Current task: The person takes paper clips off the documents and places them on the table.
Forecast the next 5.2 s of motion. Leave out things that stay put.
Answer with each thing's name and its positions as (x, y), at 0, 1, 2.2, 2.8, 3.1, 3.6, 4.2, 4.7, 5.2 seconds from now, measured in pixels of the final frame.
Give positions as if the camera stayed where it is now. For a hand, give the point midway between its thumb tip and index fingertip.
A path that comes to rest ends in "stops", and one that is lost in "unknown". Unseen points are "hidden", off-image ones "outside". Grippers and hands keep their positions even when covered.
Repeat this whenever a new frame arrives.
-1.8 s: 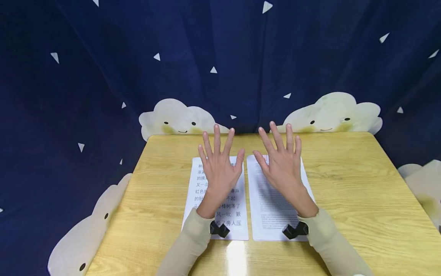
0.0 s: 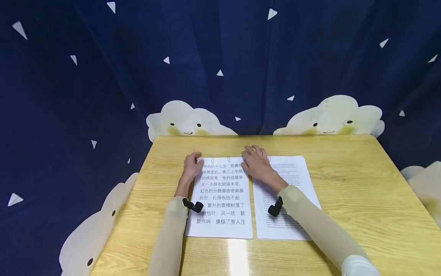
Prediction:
white document with large Chinese text: (221, 196) (224, 196) (247, 193) (259, 196) (260, 199) (260, 202) (262, 202) (265, 200) (267, 199)
green paper clip: (229, 159) (229, 156) (254, 146) (265, 150) (267, 152) (268, 154) (270, 154) (271, 153) (271, 151)
blue paper clip: (212, 160) (211, 159) (232, 147) (242, 151) (244, 153) (245, 154) stops
left hand: (204, 157) (203, 159) (221, 147) (232, 150) (234, 151) (235, 151) stops
right hand: (244, 157) (244, 153) (269, 143) (270, 146) (270, 148) stops

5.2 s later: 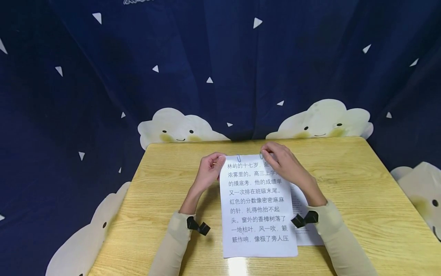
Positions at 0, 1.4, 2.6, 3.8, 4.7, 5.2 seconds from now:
green paper clip: (262, 156) (259, 155) (260, 154) (264, 152) (269, 150) (273, 148)
right hand: (264, 153) (262, 152) (263, 152) (266, 150) (272, 148) (276, 146)

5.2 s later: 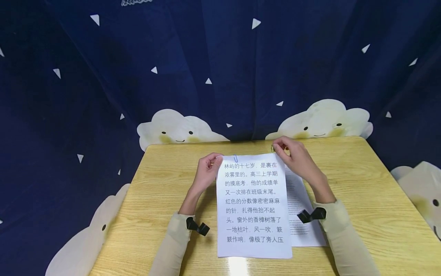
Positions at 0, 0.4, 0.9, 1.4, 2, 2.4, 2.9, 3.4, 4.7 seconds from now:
green paper clip: (272, 149) (276, 147) (283, 145) (291, 144) (296, 143) (298, 143) (301, 145) (303, 146) (304, 154)
right hand: (275, 147) (279, 145) (286, 144) (294, 141) (299, 141) (301, 141) (304, 142) (307, 144) (307, 151)

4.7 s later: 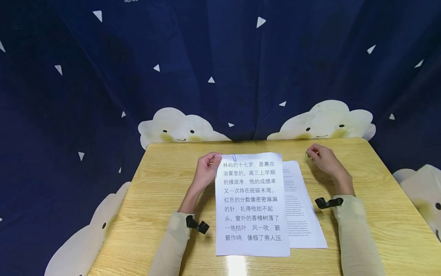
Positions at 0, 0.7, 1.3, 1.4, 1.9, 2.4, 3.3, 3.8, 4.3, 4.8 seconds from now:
right hand: (309, 152) (309, 154) (310, 158) (310, 158) (311, 160) (312, 160) (310, 154) (307, 149) (303, 146) (294, 145)

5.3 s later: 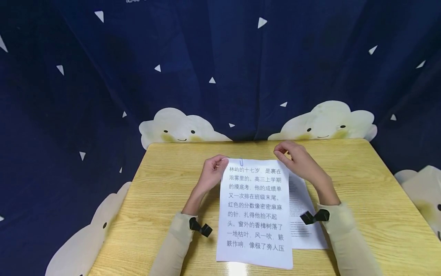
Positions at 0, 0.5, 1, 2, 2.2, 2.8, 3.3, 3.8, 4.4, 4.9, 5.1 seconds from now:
white document with large Chinese text: (255, 212) (256, 212) (257, 214) (261, 217) stops
blue paper clip: (241, 163) (243, 163) (245, 164) (251, 168) stops
left hand: (232, 161) (233, 161) (235, 163) (241, 166) stops
right hand: (276, 153) (267, 160) (262, 163) (257, 165) stops

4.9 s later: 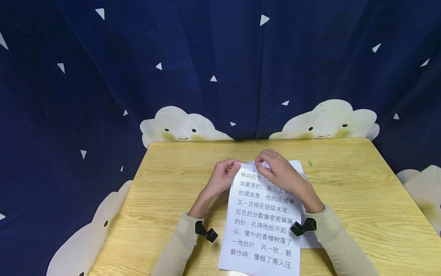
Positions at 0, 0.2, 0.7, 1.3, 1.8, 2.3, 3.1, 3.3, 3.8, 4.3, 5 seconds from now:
white document with large Chinese text: (262, 218) (262, 218) (262, 217) (262, 216) (261, 216) (261, 216) (259, 215) (258, 214) (257, 213) (256, 212) (254, 211)
blue paper clip: (254, 168) (254, 168) (254, 166) (255, 165) (257, 164) (258, 164) (271, 157) (273, 156) (281, 152) (286, 150) (295, 148)
left hand: (244, 165) (244, 165) (244, 165) (243, 165) (243, 165) (242, 164) (239, 163) (238, 162) (236, 161) (234, 160) (232, 159)
right hand: (257, 164) (257, 165) (258, 163) (258, 162) (260, 161) (262, 161) (275, 154) (278, 153) (285, 150) (290, 148) (298, 145)

